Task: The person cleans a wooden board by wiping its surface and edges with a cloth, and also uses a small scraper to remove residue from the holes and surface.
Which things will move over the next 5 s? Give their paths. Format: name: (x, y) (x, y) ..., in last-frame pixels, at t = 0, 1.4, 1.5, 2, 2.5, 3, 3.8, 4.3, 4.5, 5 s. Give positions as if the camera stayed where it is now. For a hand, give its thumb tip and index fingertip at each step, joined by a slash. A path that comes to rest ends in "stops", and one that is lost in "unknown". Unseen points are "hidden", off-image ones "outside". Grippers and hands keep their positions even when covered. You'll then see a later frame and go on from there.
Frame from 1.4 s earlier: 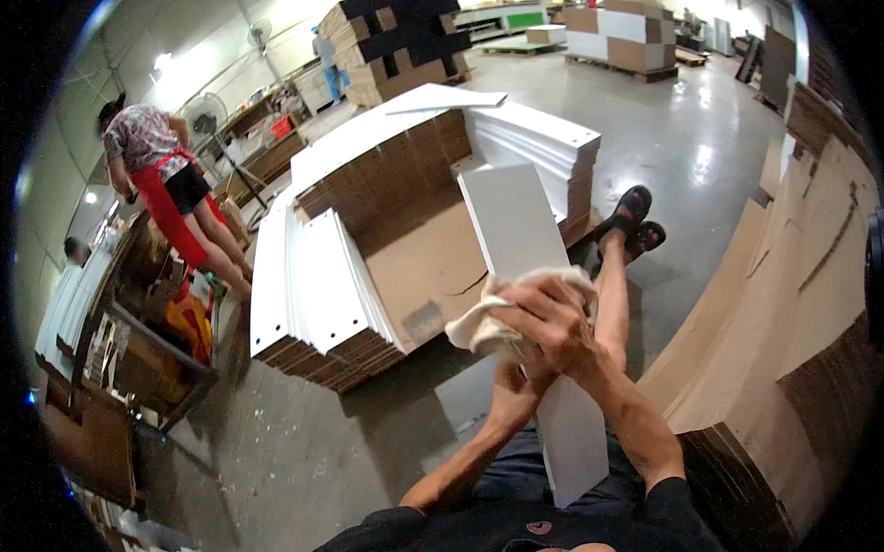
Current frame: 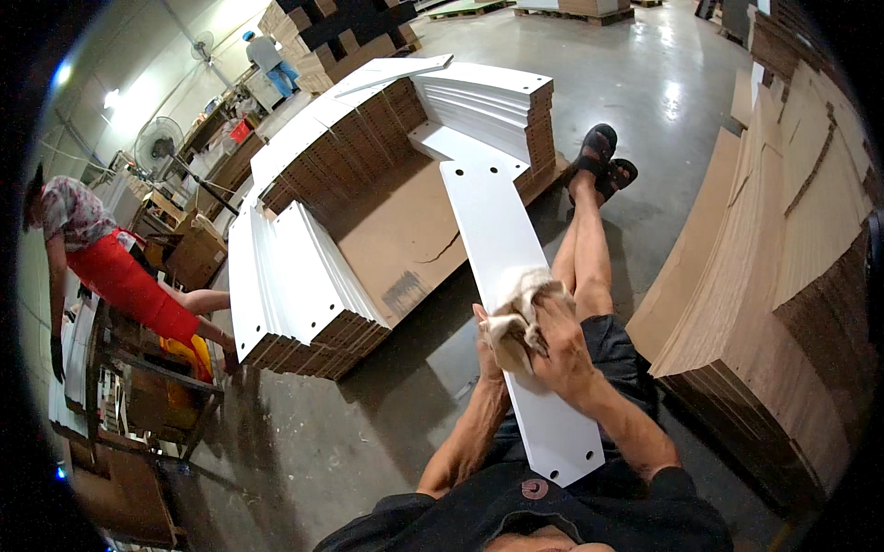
white wooden board with holes: (514, 283) (456, 281) (459, 285) (439, 304) (357, 327) (334, 306) (311, 264) (300, 264) stops
off-white cloth: (517, 320) (560, 413) (557, 421) (548, 423) (470, 429) (434, 403) (488, 369) (498, 373) (507, 367) (521, 361)
left hand: (474, 308)/(515, 288) (398, 277)/(450, 228) (407, 273)/(455, 233) (455, 335)/(456, 330) (370, 353)/(376, 347) (388, 396)/(378, 352) (343, 331)/(345, 302) (339, 319)/(333, 290) (372, 311)/(362, 286) (501, 227)/(498, 200)
right hand: (524, 338)/(527, 307) (554, 397)/(547, 385) (553, 407)/(546, 395) (540, 409)/(531, 396) (447, 413)/(445, 405) (418, 393)/(406, 368) (495, 375)/(489, 354) (505, 381)/(497, 360) (515, 371)/(508, 355) (532, 366)/(523, 351)

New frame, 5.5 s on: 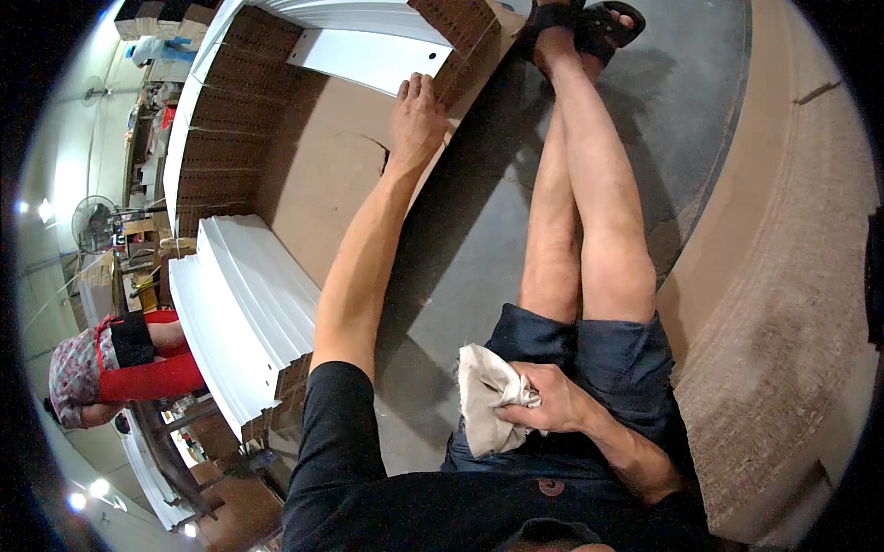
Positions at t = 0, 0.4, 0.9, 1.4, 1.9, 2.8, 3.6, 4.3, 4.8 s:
off-white cloth: (492, 399) (490, 399) (499, 389) (559, 320) (494, 268) (206, 169) (497, 413) (519, 457) (409, 460)
white wooden board with holes: (370, 59) (370, 59) (384, 71) (419, 165) (443, 319) (519, 397) (382, 346) (310, 318) (404, 344)
left hand: (439, 103)/(428, 80) (437, 110)/(428, 84) (416, 100)/(421, 113) (466, 264)/(462, 240) (510, 431)/(508, 393) (528, 456)/(519, 423) (379, 401)/(409, 395) (351, 419)/(330, 326) (372, 420)/(425, 354)
right hand: (500, 413)/(496, 381) (498, 412)/(496, 380) (507, 398)/(501, 370) (572, 337)/(569, 305) (490, 284)/(511, 236) unknown

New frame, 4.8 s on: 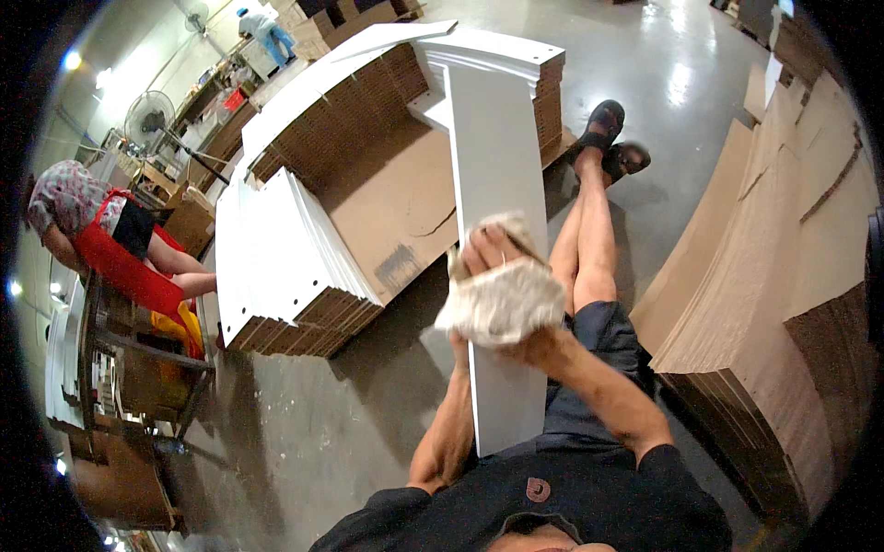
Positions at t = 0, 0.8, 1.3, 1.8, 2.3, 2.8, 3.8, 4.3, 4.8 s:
off-white cloth: (503, 293) (574, 400) (595, 379) (587, 434) (590, 380) stops
white wooden board with holes: (501, 241) (427, 247) (444, 265) (527, 281) (553, 245) stops
small dark scraper blade: hidden hidden hidden hidden hidden hidden (443, 321) (498, 160) (507, 152)
left hand: (450, 297)/(496, 273) (376, 252)/(439, 197) (385, 259)/(433, 200) (487, 273)/(529, 235) (517, 235)/(542, 226) (451, 346)/(449, 343) (443, 327)/(440, 320) (493, 169)/(492, 163) (504, 157)/(507, 152)
right hand: (465, 304)/(468, 259) (545, 399)/(548, 381) (607, 366)/(600, 337) (589, 422)/(584, 388) (602, 351)/(596, 330) (612, 340)/(602, 337) (605, 345)/(599, 332) (602, 346)/(595, 337) (601, 352)/(594, 343)

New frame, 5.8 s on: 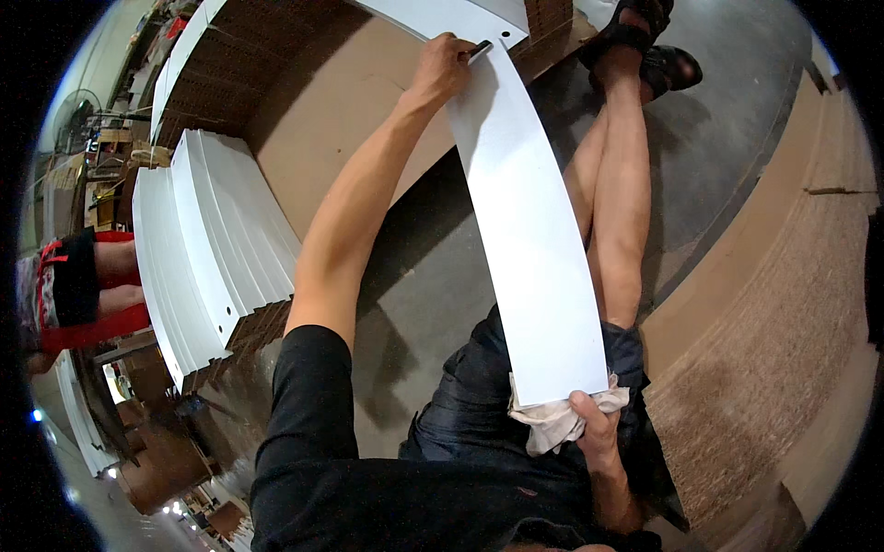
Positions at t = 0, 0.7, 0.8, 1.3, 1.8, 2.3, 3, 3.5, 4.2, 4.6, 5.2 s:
off-white cloth: (558, 420) (555, 415) (554, 416) (552, 408) (550, 408) (556, 403) (557, 400) stops
white wooden board with holes: (532, 214) (529, 215) (532, 221) (532, 226) (525, 222) (530, 233) (537, 243) (535, 247) (537, 252) (538, 247) (530, 233)
small dark scraper blade: (477, 50) (478, 112) (526, 153) (553, 206) (595, 324) (581, 353) (577, 371) (544, 290) (535, 343) (549, 326) (503, 285)
left hand: (465, 60)/(480, 51) (475, 136)/(491, 127) (503, 180)/(527, 166) (521, 224)/(545, 207) (556, 324)/(588, 312) (541, 346)/(579, 337) (537, 369)/(573, 362) (509, 310)/(536, 298) (498, 342)/(527, 339) (523, 345)/(547, 331) (489, 298)/(492, 293)
right hand: (579, 395)/(572, 368) (576, 391)/(575, 361) (578, 388)/(575, 360) (575, 388)/(577, 348) stops

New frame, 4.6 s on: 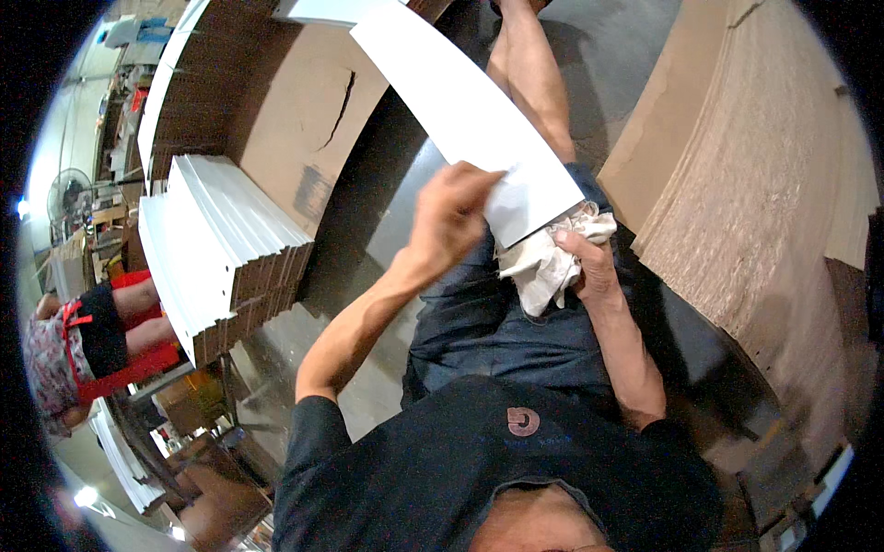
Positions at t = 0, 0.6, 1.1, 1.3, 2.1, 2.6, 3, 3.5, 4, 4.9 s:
off-white cloth: (547, 264) (545, 260) (552, 263) (545, 261) (571, 261) (535, 242) (562, 246) (561, 255) stops
white wooden board with holes: (471, 115) (460, 106) (466, 109) (464, 113) (458, 114) (477, 78) (515, 89) stops
small dark scraper blade: (503, 174) (460, 168) (528, 229) (524, 202) (458, 151) (433, 128) (455, 135) (524, 139) (529, 180) (536, 187)
left hand: (486, 202)/(502, 178) (451, 184)/(454, 180) (507, 234)/(518, 219) (502, 227)/(515, 210) (452, 167)/(457, 166) (424, 143)/(434, 137) (449, 150)/(449, 143) (510, 158)/(517, 143) (505, 206)/(521, 190) (516, 211)/(529, 196)
right hand: (563, 234)/(554, 207) (560, 229)/(553, 205) (563, 238)/(552, 210) (563, 238)/(551, 210) (571, 252)/(604, 200) (551, 202)/(560, 184) (588, 207)/(587, 189) (581, 235)/(583, 209) stops

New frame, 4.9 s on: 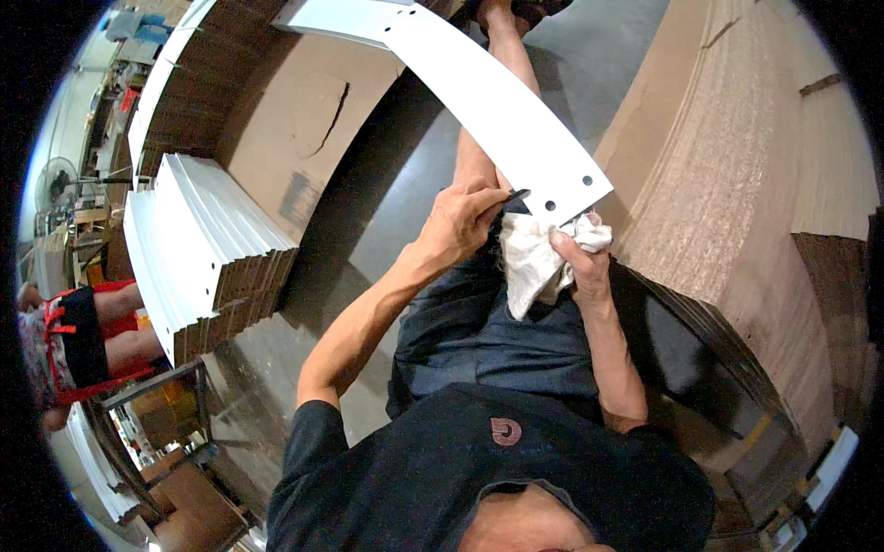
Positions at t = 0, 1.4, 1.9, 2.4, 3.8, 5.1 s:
off-white cloth: (541, 259) (541, 261) (548, 251) (556, 259) (555, 266) (557, 270)
small dark scraper blade: (515, 195) (541, 174) (494, 147) (406, 93) (394, 49) (399, 67)
left hand: (496, 217)/(509, 203) (518, 194)/(535, 177) (486, 165)/(490, 153) (405, 104)/(403, 96) (394, 59)/(397, 52) (392, 77)/(398, 67)
right hand: (558, 237)/(557, 211) (557, 245)/(560, 221) (577, 197)/(562, 192) (577, 208)/(571, 195) (581, 216)/(582, 202) (582, 221)/(581, 207)

